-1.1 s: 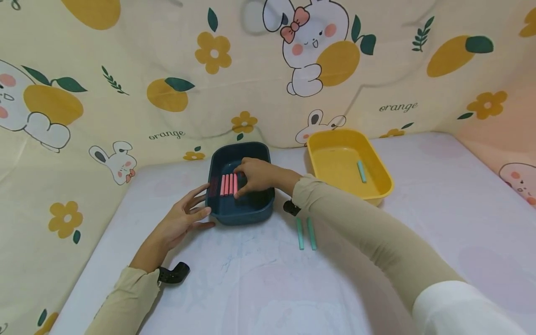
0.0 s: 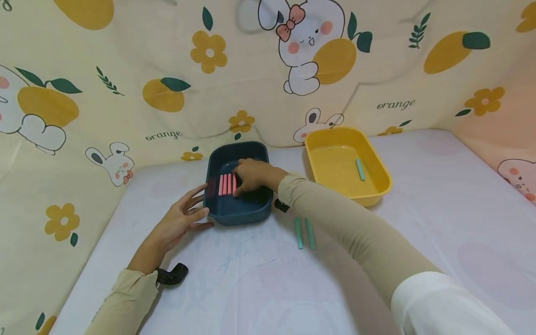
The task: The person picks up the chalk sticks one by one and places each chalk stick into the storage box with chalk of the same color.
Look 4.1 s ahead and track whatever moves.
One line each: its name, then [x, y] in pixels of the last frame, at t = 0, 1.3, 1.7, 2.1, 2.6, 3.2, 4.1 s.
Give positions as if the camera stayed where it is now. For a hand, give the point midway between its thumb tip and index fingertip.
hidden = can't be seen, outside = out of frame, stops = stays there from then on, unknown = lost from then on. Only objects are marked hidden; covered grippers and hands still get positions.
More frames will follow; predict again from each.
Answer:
right hand: [238, 185] [238, 184] [237, 181] [247, 178] [276, 187] [350, 174] [379, 175]

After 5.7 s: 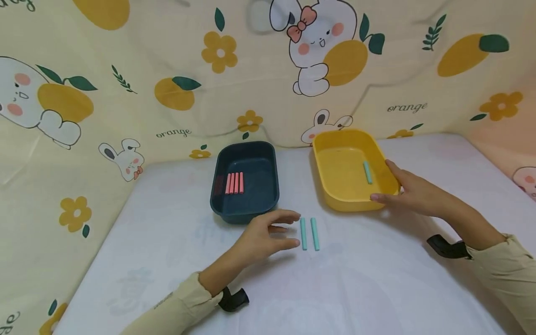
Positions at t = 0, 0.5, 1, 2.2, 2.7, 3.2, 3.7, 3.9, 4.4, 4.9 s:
green chalk stick: [303, 234] [303, 234] [303, 233] [313, 221] [314, 197] [324, 191] [342, 173] [344, 170] [349, 163] [353, 167]
left hand: [305, 230] [311, 234] [311, 233] [320, 220] [322, 198] [332, 189] [350, 174] [353, 170] [357, 164] [361, 167]

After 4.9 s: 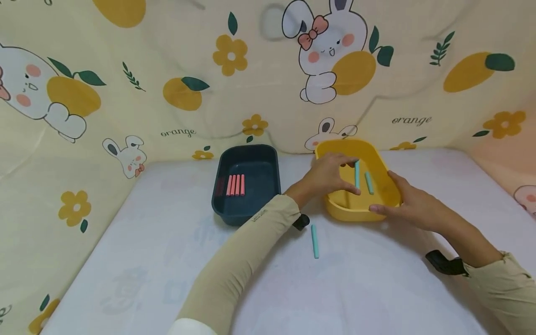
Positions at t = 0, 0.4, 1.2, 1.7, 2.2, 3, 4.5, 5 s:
left hand: [364, 176] [366, 183] [368, 184] [366, 182] [370, 181] [371, 177] [321, 238] [320, 240]

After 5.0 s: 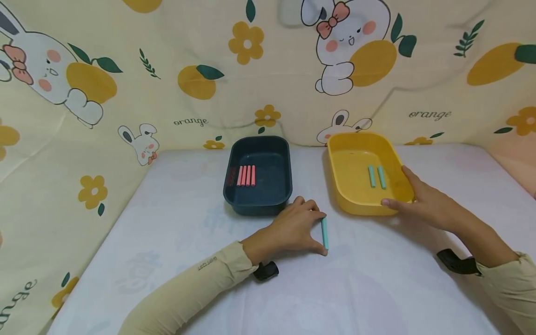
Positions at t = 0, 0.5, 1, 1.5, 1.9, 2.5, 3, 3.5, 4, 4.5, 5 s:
green chalk stick: [325, 234] [326, 233] [329, 234] [341, 222] [347, 208] [350, 194] [354, 184] [359, 178] [364, 178] [365, 177] [362, 174]
left hand: [331, 234] [331, 234] [336, 235] [348, 225] [353, 210] [354, 196] [359, 186] [365, 180] [371, 179] [370, 178] [364, 180]

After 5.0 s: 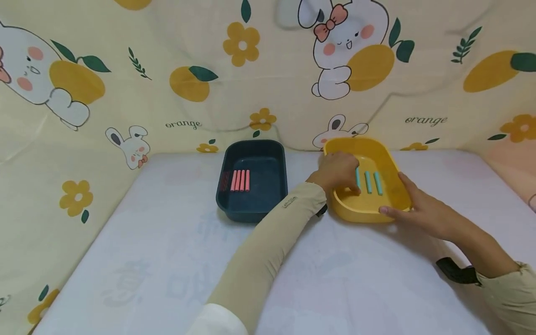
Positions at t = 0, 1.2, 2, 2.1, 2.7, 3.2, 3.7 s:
left hand: [361, 185] [368, 180] [374, 175] [375, 175] [366, 191] [317, 188] unknown

